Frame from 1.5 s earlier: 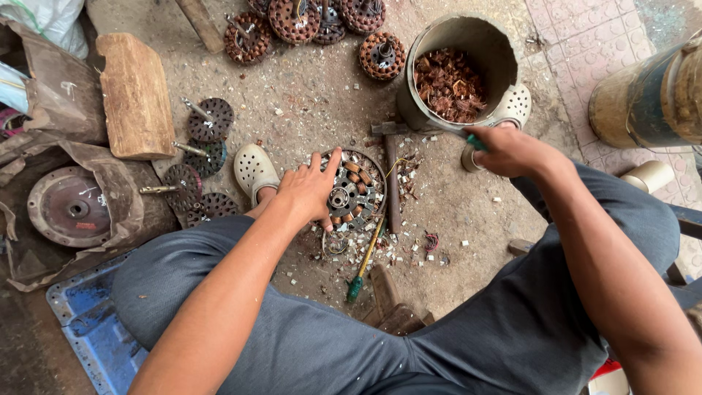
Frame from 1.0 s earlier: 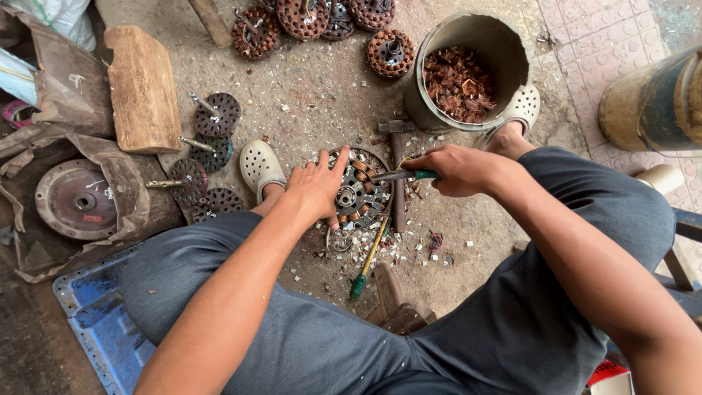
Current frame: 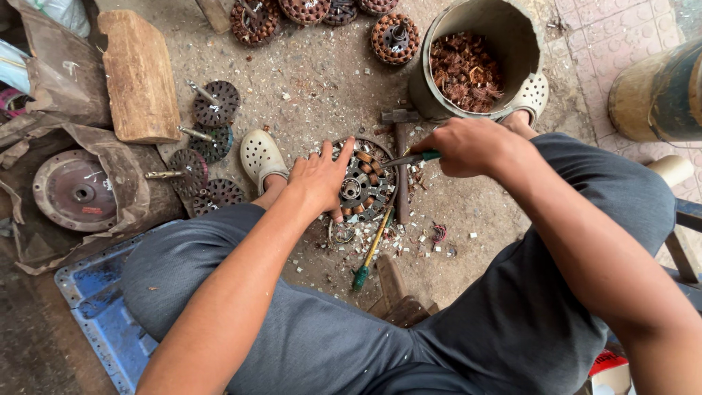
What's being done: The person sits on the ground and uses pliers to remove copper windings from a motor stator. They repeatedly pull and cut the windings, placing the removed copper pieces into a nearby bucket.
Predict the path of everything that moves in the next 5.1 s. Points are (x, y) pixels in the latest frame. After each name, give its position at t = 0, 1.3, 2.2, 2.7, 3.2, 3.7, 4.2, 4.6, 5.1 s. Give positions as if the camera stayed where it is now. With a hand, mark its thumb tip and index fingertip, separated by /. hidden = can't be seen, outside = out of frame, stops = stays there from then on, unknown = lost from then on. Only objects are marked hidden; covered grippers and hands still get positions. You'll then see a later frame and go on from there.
green-handled pliers: (419, 157) (402, 165) (417, 177) (504, 82) (532, 90) (440, 161) (432, 190) (426, 199) (410, 202)
left hand: (335, 227)/(350, 137) (332, 223)/(353, 138) (332, 225)/(359, 143) (331, 222)/(362, 143) (359, 225)/(338, 198) (353, 197)/(351, 199) (343, 188)/(340, 189) (348, 185)/(342, 186) (351, 187)/(352, 172)
right hand: (461, 150)/(411, 154) (404, 167)/(407, 165) (431, 198)/(429, 195) (506, 109)/(501, 100) (535, 119)/(530, 96) (458, 174)/(437, 167) (449, 203)/(433, 201) (433, 215)/(414, 197) (427, 218)/(418, 193)

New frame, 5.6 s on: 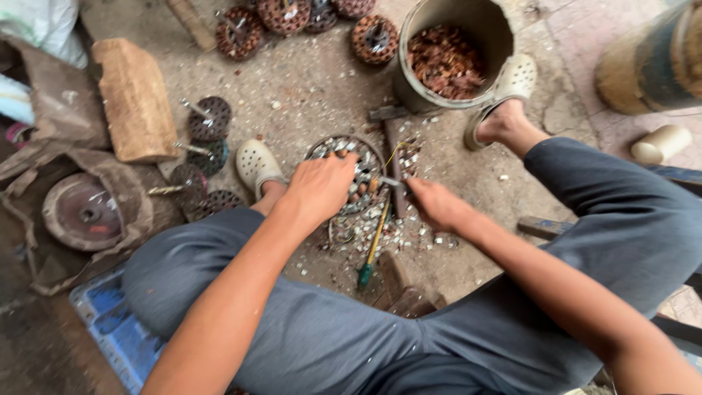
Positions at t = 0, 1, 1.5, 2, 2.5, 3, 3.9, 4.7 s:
green-handled pliers: (399, 184) (403, 196) (408, 197) (523, 79) (460, 147) (403, 224) (407, 223) (387, 203)
left hand: (339, 180)/(343, 166) (335, 179)/(337, 168) (340, 182)/(340, 167) (337, 178)/(341, 165) (339, 172)/(339, 165) (347, 183)/(343, 162) (351, 183)/(343, 162) (330, 210)/(345, 125)
right hand: (410, 200)/(407, 189) (410, 208)/(403, 192) (400, 199)/(400, 206) (499, 112)/(524, 77) (464, 159)/(454, 131) (409, 236)/(398, 207) (405, 228)/(398, 222) (393, 235)/(390, 188)

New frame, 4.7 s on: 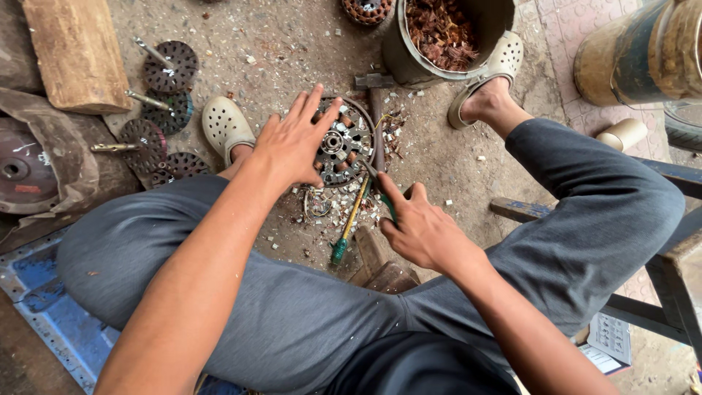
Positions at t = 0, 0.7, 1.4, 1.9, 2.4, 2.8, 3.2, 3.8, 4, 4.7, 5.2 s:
green-handled pliers: (381, 187) (378, 191) (371, 202) (447, 163) (382, 194) (385, 184) (400, 189) (440, 198) (396, 194) (395, 192) (378, 189)
left hand: (315, 190)/(338, 95) (334, 194)/(339, 95) (333, 194)/(337, 95) (336, 192)/(342, 94) (336, 195)/(342, 96) (336, 194)/(344, 98) (336, 193)/(340, 94) (352, 131)/(340, 90) (354, 122)/(340, 91) (354, 130)/(342, 96) (353, 129)/(338, 95)
right hand: (386, 222)/(385, 170) (367, 220)/(375, 165) (366, 226)/(372, 165) (429, 181)/(466, 126) (380, 218)/(380, 173) (387, 171)/(380, 182) (406, 170)/(391, 186) (411, 206)/(436, 153) (397, 225)/(406, 166) (405, 232)/(390, 179) (388, 220)/(372, 173)

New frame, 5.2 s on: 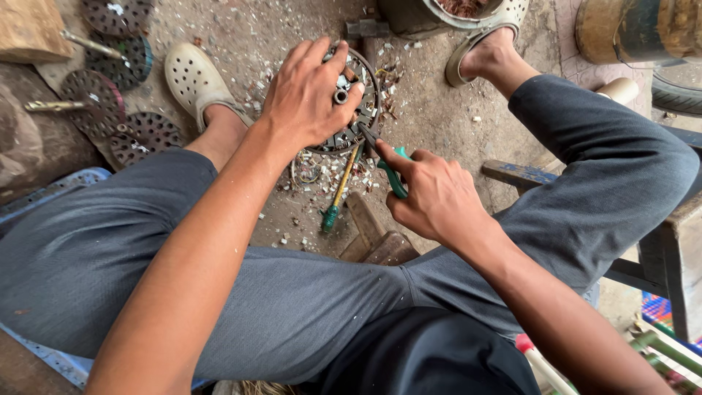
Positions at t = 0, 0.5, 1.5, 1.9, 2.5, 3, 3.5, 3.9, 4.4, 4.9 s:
green-handled pliers: (386, 159) (374, 147) (395, 146) (389, 134) (426, 118) (407, 137) (398, 113) (397, 118) stops
round motor stator with copper coils: (335, 101) (335, 99) (333, 103) (340, 96) (337, 96) (342, 99) (346, 102) stops
left hand: (355, 86)/(336, 42) (350, 85)/(335, 41) (354, 88)/(319, 38) (361, 87)/(319, 37) (356, 80)/(320, 36) (378, 90)/(314, 59) (354, 148)/(357, 39) stops
right hand: (397, 195)/(379, 140) (385, 163)/(397, 154) (388, 177)/(397, 126) (394, 166)/(392, 112) (417, 153)/(415, 104) (402, 166)/(404, 102) (413, 143)/(405, 101) (398, 153)/(403, 101) (400, 162)/(403, 108) (396, 159)/(402, 112)

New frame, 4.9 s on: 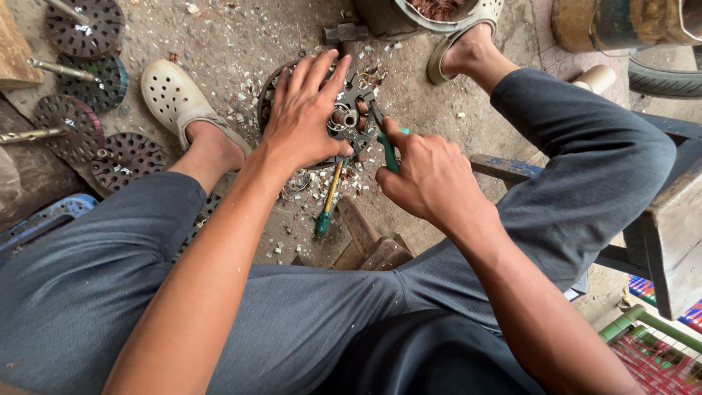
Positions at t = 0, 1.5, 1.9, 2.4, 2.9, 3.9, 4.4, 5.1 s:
green-handled pliers: (385, 134) (402, 139) (399, 140) (400, 139) (400, 152) (399, 175) (405, 171) (408, 165)
left hand: (346, 157)/(343, 55) (350, 154)/(347, 52) (353, 150)/(349, 51) (353, 150)/(347, 53) (354, 151)/(352, 51) (347, 150)/(347, 48) (348, 149)/(344, 49) (335, 126)/(326, 75)
right hand: (389, 172)/(392, 123) (406, 176)/(400, 120) (403, 177)/(398, 121) (404, 178)/(399, 119) (405, 131)/(417, 125) (408, 216)/(403, 151) (413, 210)/(393, 172) (425, 195)/(411, 143)

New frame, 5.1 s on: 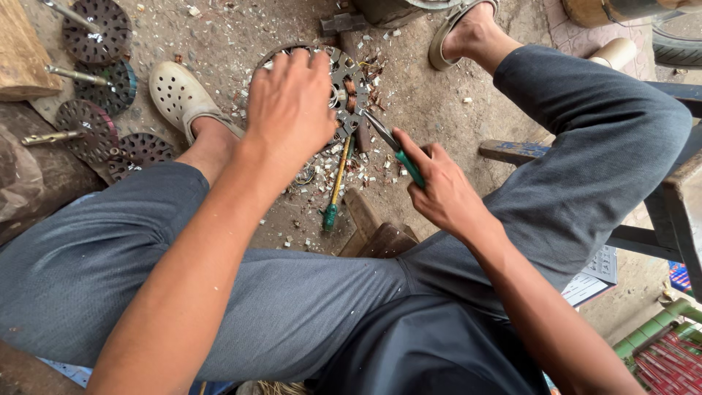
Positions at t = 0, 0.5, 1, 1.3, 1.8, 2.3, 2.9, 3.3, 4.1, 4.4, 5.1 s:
green-handled pliers: (398, 150) (395, 123) (392, 120) (391, 119) (382, 129) (376, 137) (369, 149) (376, 143) (374, 147) (373, 148) (408, 152)
round motor stator with copper coils: (325, 95) (325, 90) (323, 92) (321, 94) (319, 96) (322, 102) (319, 102) (318, 101) (315, 98) (314, 98) (307, 94)
left hand: (322, 114)/(309, 63) (314, 134)/(289, 39) (322, 142)/(294, 37) (331, 143)/(298, 36) (337, 143)/(322, 30) (337, 142)/(327, 39) (337, 143)/(324, 41) (339, 141)/(318, 38) (335, 138)/(313, 31) (334, 140)/(313, 34) (331, 140)/(309, 28)
right hand: (416, 180)/(399, 127) (418, 145)/(389, 107) (420, 138)/(390, 100) (426, 131)/(390, 96) (397, 165)/(369, 100) (386, 166)/(369, 101) (376, 183)/(370, 110) (398, 176)/(373, 106) (376, 186)/(367, 108) (369, 188)/(366, 113) (421, 181)/(388, 143)

